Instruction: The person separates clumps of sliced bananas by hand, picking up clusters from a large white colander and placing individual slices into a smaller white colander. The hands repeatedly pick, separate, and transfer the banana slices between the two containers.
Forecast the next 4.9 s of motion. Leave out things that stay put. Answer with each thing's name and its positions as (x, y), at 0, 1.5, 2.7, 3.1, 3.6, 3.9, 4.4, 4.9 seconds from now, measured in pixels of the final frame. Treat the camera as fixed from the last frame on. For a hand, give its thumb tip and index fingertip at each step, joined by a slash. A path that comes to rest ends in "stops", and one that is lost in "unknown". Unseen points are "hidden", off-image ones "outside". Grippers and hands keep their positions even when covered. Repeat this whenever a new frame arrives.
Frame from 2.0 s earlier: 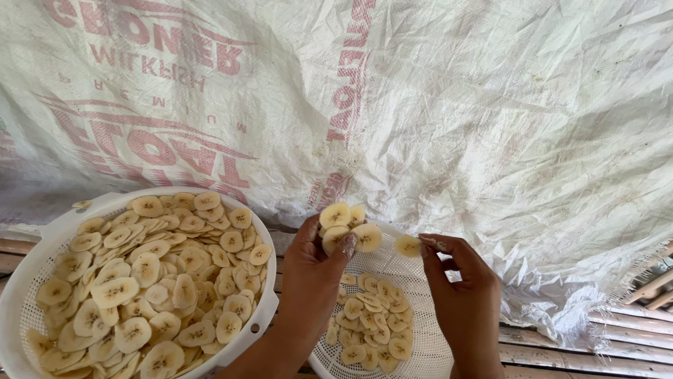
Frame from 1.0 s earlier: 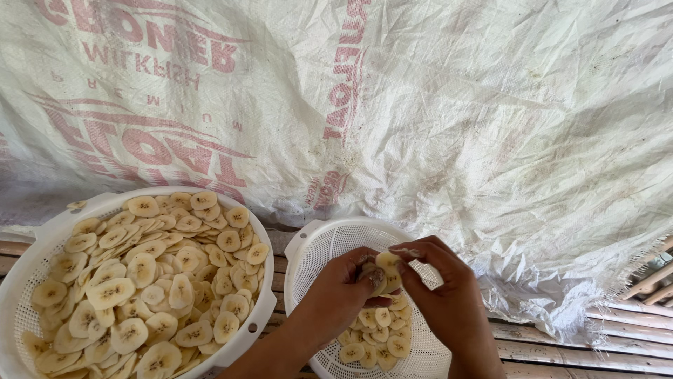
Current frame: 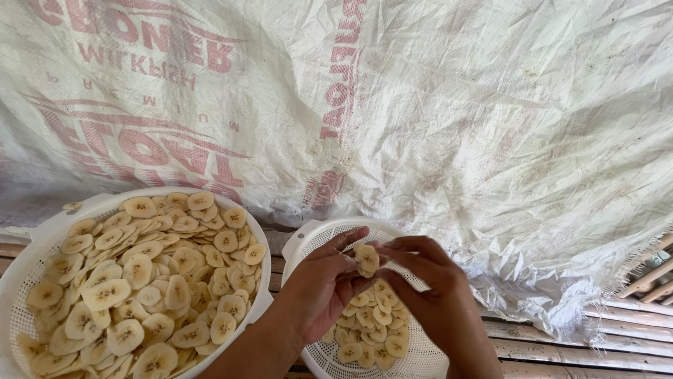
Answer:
clump of banana slices: (366, 260) (360, 246) (369, 250) (400, 259) hidden hidden hidden hidden
clump of banana slices: hidden hidden hidden hidden (201, 216) (198, 213) (159, 184) (330, 231)
left hand: (353, 258)/(368, 231) (346, 242)/(362, 234) (358, 259)/(364, 224) (359, 256)/(352, 226) (182, 231)/(196, 214) (187, 219)/(195, 210) (146, 183)/(148, 163) (322, 229)/(322, 214)
right hand: (384, 279)/(378, 250) (408, 276)/(414, 268) (406, 253)/(402, 240) (404, 257)/(399, 248) (413, 254)/(407, 245) (411, 252)/(405, 243) (406, 255)/(400, 245) (379, 264)/(383, 229)

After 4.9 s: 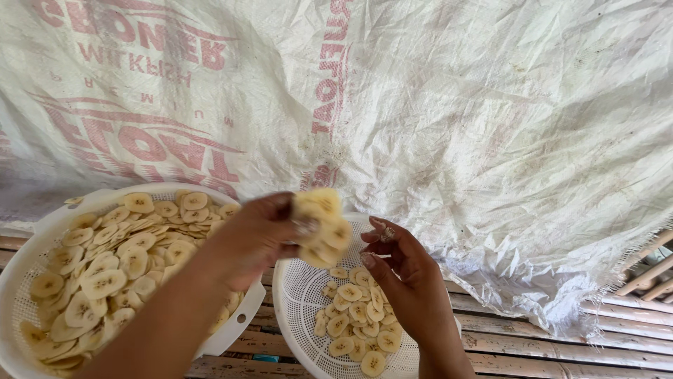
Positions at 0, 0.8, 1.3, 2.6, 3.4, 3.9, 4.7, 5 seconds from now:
clump of banana slices: (321, 226) (368, 243) (345, 234) (350, 236) (338, 221) (344, 224) (362, 239) (368, 248)
left hand: (312, 225)/(315, 210) (365, 247)/(368, 231) (345, 237)/(343, 221) (362, 255)/(358, 234) (346, 242)/(344, 221) (346, 242)/(350, 221) (355, 257)/(364, 230) (357, 260)/(367, 235)
right hand: (368, 259)/(372, 224) (396, 240)/(387, 235) (403, 244)/(404, 227) (403, 246)/(405, 229) (405, 237)/(398, 228) (390, 250)/(386, 235) (394, 244)/(392, 232) (397, 250)/(395, 243)

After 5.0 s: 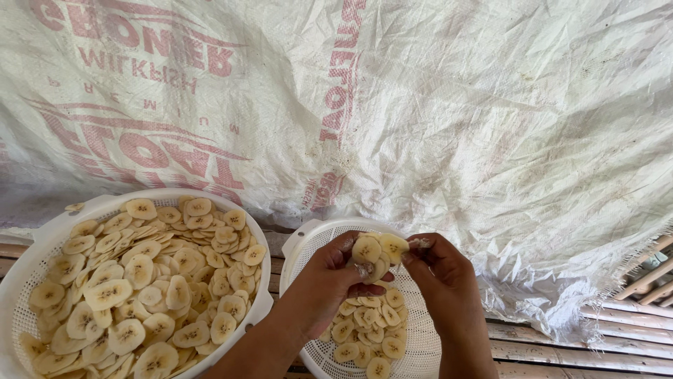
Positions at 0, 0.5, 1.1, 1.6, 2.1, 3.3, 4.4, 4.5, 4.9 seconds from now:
clump of banana slices: (376, 254) (371, 247) (375, 253) (379, 270) (380, 273) (345, 229) (377, 264) (379, 265) (354, 247)
left hand: (366, 266)/(374, 240) (363, 258)/(374, 233) (363, 257)/(371, 237) (376, 275)/(388, 261) (373, 274)/(388, 258) (338, 233)/(340, 210) (382, 274)/(383, 258) (380, 277)/(385, 258) (347, 251)/(354, 219)
right hand: (405, 255)/(404, 248) (393, 254)/(396, 231) (420, 245)/(423, 226) (394, 263)/(391, 252) (431, 241)/(437, 229) (405, 259)/(407, 238) (390, 271)/(386, 252) (393, 267)/(392, 255) (409, 250)/(405, 228)

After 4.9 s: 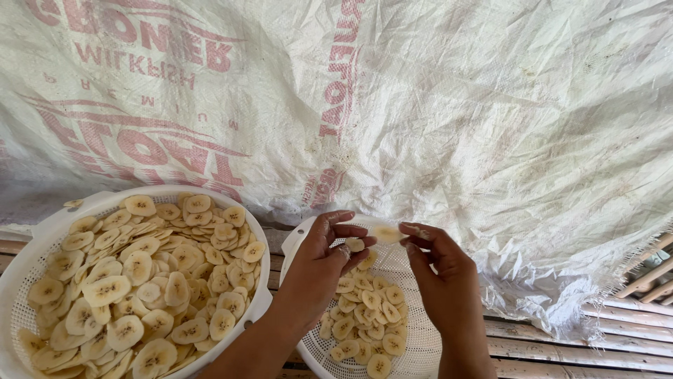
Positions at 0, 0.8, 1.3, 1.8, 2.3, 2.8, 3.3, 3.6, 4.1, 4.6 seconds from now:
clump of banana slices: hidden hidden (153, 213) (150, 166) (375, 230) (360, 227) (361, 226) (339, 212) (354, 225) (366, 240)
left hand: (348, 249)/(354, 217) (199, 191)/(187, 183) (164, 223)/(158, 215) (131, 167)/(144, 149) (365, 227)/(378, 210) (354, 234)/(357, 214) (367, 249)/(358, 210) (350, 234)/(334, 196) (370, 242)/(356, 206) (360, 246)/(366, 224)
right hand: (409, 248)/(405, 226) (394, 251)/(382, 244) (384, 258)/(376, 244) (382, 261)/(375, 243) (387, 259)/(397, 234) (387, 265)/(391, 255) (386, 267)/(393, 265) (413, 251)/(400, 261) (391, 255)/(393, 242) (389, 256)/(394, 229)

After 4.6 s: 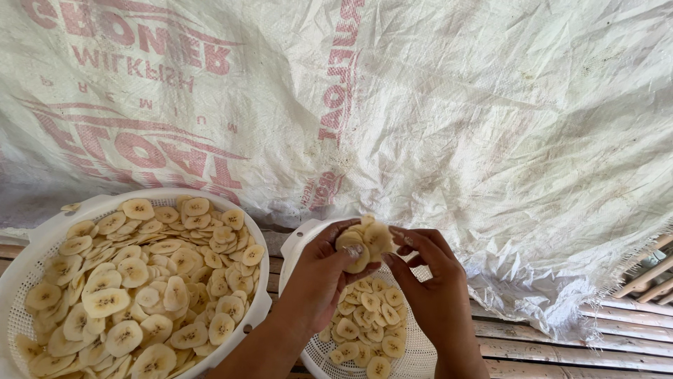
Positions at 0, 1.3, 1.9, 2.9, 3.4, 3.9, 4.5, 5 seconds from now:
clump of banana slices: (365, 243) (364, 249) (370, 256) (372, 269) (346, 236) (344, 242) (359, 243) (349, 240)
left hand: (359, 249)/(365, 227) (350, 243)/(361, 232) (356, 246)/(367, 236) (368, 253)/(377, 251) (345, 234)/(344, 215) (353, 241)/(350, 218) (356, 242)/(363, 223) (331, 234)/(352, 219)
right hand: (388, 260)/(393, 232) (392, 257)/(396, 235) (408, 245)/(403, 232) (406, 250)/(406, 248) (403, 253)/(402, 238) (407, 251)/(413, 227) (392, 253)/(396, 240) (391, 250)/(388, 235)

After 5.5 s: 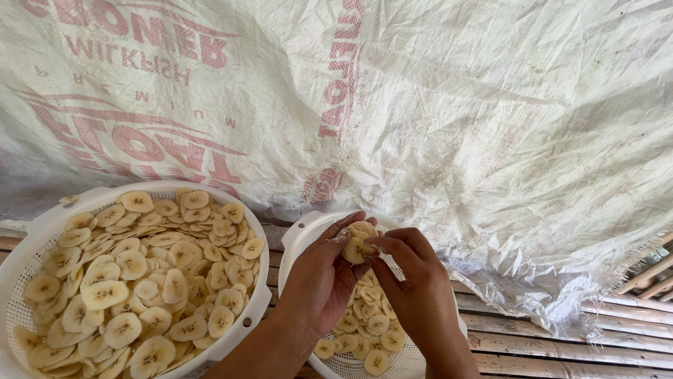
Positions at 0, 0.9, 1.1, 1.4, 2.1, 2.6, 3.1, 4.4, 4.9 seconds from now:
clump of banana slices: (359, 241) (363, 235) (357, 232) (357, 233) (365, 233) (377, 239) (375, 235) (359, 226) (375, 238)
left hand: (341, 235)/(362, 216) (344, 234)/(363, 214) (343, 233)/(358, 211) (342, 235)/(355, 214) (336, 226)/(365, 218) (357, 240)/(377, 221) (354, 245)/(372, 218) (344, 231)/(358, 211) (362, 237)/(374, 222)
right hand: (373, 261)/(370, 238) (381, 258)/(376, 238) (405, 242)/(400, 230) (371, 261)/(375, 234) (377, 256)/(383, 230) (415, 241)/(405, 228) (380, 261)/(380, 234) (396, 258)/(391, 238) (379, 261)/(383, 245)

